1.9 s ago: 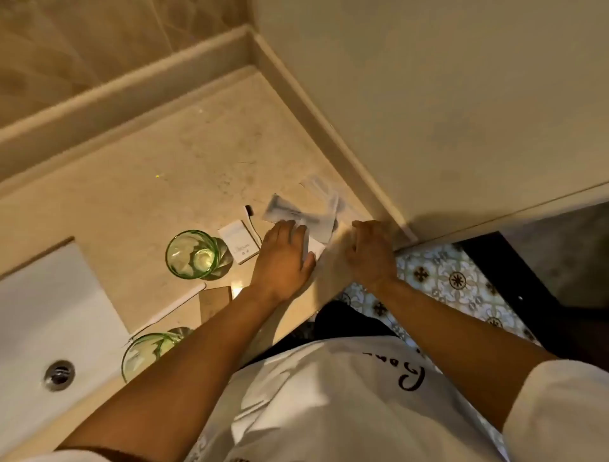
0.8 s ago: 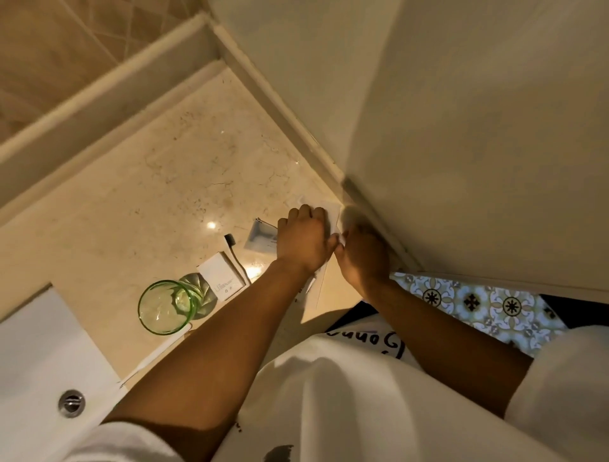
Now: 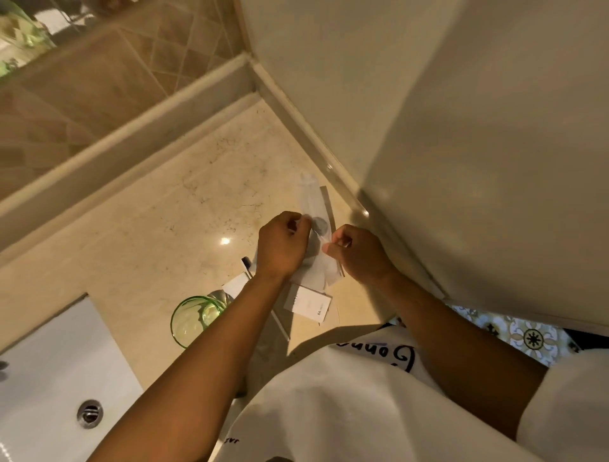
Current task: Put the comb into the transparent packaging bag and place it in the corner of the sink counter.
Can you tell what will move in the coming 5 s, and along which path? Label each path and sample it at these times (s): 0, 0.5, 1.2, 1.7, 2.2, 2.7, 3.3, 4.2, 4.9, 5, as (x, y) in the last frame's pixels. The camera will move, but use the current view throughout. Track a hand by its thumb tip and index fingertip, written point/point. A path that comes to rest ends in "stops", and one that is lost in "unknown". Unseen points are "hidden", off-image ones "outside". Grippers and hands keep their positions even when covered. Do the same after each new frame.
comb in long translucent packet: (320, 229) (267, 177) (272, 147) (270, 145) (274, 135) (281, 134) stops
second long translucent packet: hidden hidden hidden hidden hidden hidden hidden (318, 261) (323, 273) (323, 273)
left hand: (301, 215)/(306, 222) (252, 177)/(257, 177) (258, 143)/(257, 153) (271, 151)/(257, 129) (275, 142)/(261, 118) (279, 143)/(265, 117) (283, 176)/(280, 167) (307, 248)/(301, 230) (307, 262)/(301, 253) (308, 266)/(303, 255)
right hand: (324, 243)/(333, 247) (285, 193)/(287, 202) (292, 173)/(295, 161) (273, 191)/(276, 162) (269, 186)/(280, 156) (270, 183)/(280, 151) (317, 210)/(311, 203) (320, 286)/(336, 277) (323, 285)/(337, 270) (325, 286)/(338, 268)

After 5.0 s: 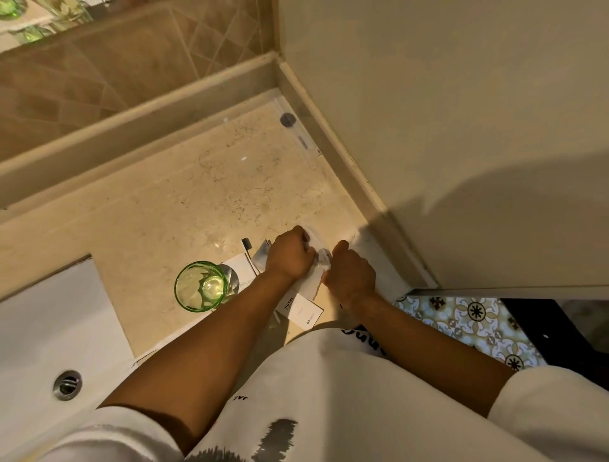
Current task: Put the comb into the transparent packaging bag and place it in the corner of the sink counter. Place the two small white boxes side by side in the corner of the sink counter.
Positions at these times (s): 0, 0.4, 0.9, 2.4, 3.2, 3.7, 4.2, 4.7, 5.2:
second long translucent packet: (324, 258) (324, 256) (297, 236) (269, 141) stops
left hand: (311, 249)/(306, 240) (311, 243)/(312, 249) (286, 213)/(288, 222) (266, 140)/(263, 154) (275, 147)/(259, 120) (277, 142)/(260, 117) (279, 144)/(263, 119) (270, 139)/(256, 124) (273, 221)/(274, 224)
right hand: (324, 271)/(339, 255) (324, 268)/(335, 262) (303, 246)/(312, 234) (288, 164)/(288, 173) (270, 166)/(277, 151) (273, 160)/(282, 148) (275, 161)/(284, 148) (295, 162)/(297, 153) (301, 230)/(295, 227)

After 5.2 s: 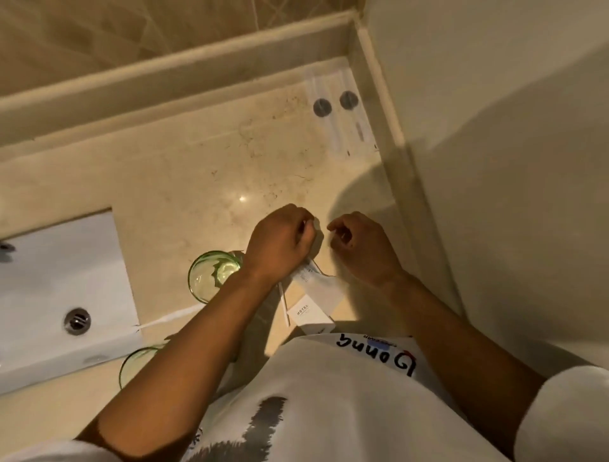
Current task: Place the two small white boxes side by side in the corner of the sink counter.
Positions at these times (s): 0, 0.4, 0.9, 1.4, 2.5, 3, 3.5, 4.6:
small white box with gray stripe: (259, 264) (259, 264) (259, 264) (259, 264) (282, 297) (303, 241) (290, 139) (283, 89)
left hand: (308, 225)/(308, 225) (289, 295)/(296, 300) (244, 326)/(250, 326) (234, 341)/(222, 318) (274, 314)/(277, 308) (300, 268)/(295, 228) (286, 152)/(285, 135) (279, 104)/(273, 83)
right hand: (334, 238)/(329, 232) (324, 289)/(320, 286) (274, 306)/(275, 304) (255, 316)/(251, 299) (280, 327)/(272, 276) (314, 253)/(316, 228) (304, 149)/(302, 135) (290, 107)/(295, 83)

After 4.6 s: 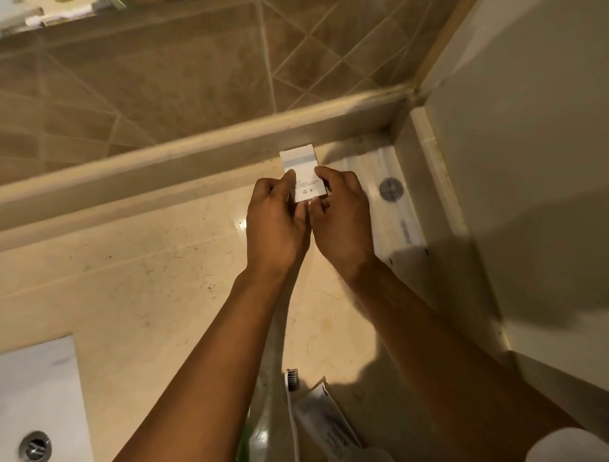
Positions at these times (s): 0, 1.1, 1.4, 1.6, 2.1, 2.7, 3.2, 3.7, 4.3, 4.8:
small white HOTEL box: outside outside outside outside outside (320, 326) (265, 239) (259, 224) (268, 183) (268, 181)
left hand: (300, 200)/(292, 171) outside outside outside outside (316, 373)/(297, 329) (266, 270)/(261, 244) (255, 258)/(248, 225) (259, 214)/(257, 188) (261, 211)/(256, 179)
right hand: (313, 199)/(320, 167) (396, 456)/(392, 438) outside outside outside (339, 334)/(341, 310) (278, 257)/(280, 227) (278, 247)/(275, 223) (290, 207)/(285, 182) (296, 209)/(300, 175)

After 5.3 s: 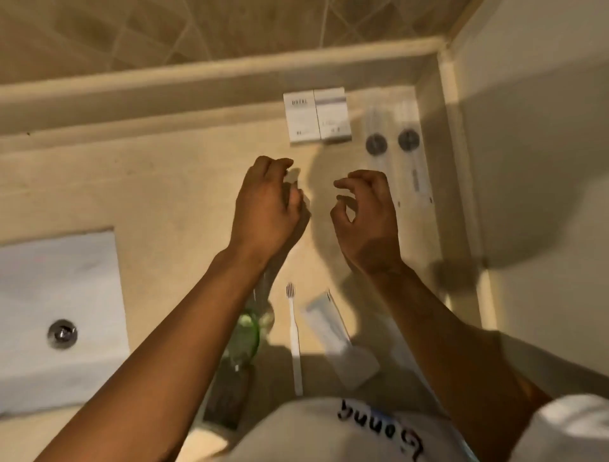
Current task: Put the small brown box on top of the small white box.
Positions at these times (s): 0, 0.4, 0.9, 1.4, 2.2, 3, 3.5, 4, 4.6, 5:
small brown box: (226, 398) (226, 398) (226, 398) (227, 404) (329, 313) (315, 100) stops
left hand: (292, 187)/(288, 163) (315, 314)/(320, 296) (239, 430)/(245, 420) (233, 454)/(209, 417) (321, 349)/(309, 315) (296, 117)/(287, 88) (294, 116)/(285, 86) (301, 119)/(275, 85) (313, 307)/(314, 315) (317, 353)/(314, 344)
right hand: (339, 203)/(339, 183) (341, 325)/(339, 316) (267, 396)/(261, 375) (245, 398)/(246, 367) (354, 296)/(350, 288) (338, 105)/(340, 89) (329, 107)/(336, 90) (336, 105)/(348, 90) (349, 300)/(345, 289) (336, 334)/(338, 324)

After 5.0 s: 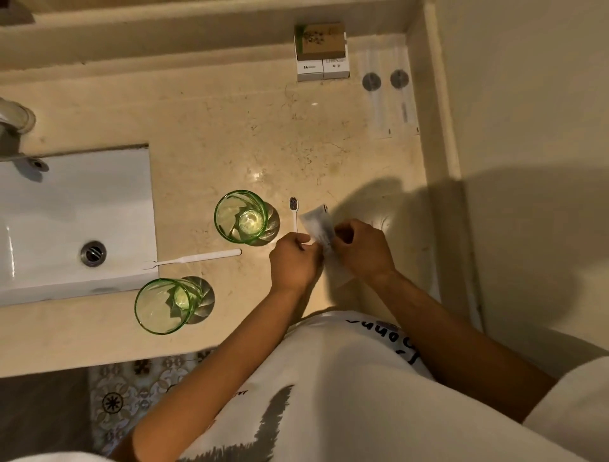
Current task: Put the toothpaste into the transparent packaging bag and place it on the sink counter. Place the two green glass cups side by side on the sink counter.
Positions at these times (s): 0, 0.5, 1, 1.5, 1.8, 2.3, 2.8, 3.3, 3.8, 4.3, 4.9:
toothpaste in translucent packet: (327, 240) (330, 242) (323, 152) (275, 101) (273, 90) (267, 90) (269, 83) (269, 80) stops
green glass cup: (242, 217) (242, 217) (242, 217) (242, 217) (242, 217) (242, 217) (242, 217) (242, 217) (242, 217) (248, 217) (217, 93)
left hand: (315, 247)/(313, 244) (319, 241)/(321, 242) (318, 142)/(314, 151) (266, 86)/(265, 94) (265, 76)/(263, 80) (260, 98)/(254, 73) (265, 99)/(261, 68) (265, 96)/(261, 67) (229, 130)/(230, 131) (227, 196)/(233, 209) (192, 118)/(192, 96)
right hand: (332, 235)/(334, 231) (335, 229)/(331, 241) (330, 139)/(320, 153) (285, 91)/(278, 96) (276, 77)/(275, 66) (271, 90)/(274, 80) (273, 92)/(275, 70) (272, 86)/(275, 68) (285, 161)/(271, 148) (251, 247)/(245, 196) (209, 124)/(227, 81)

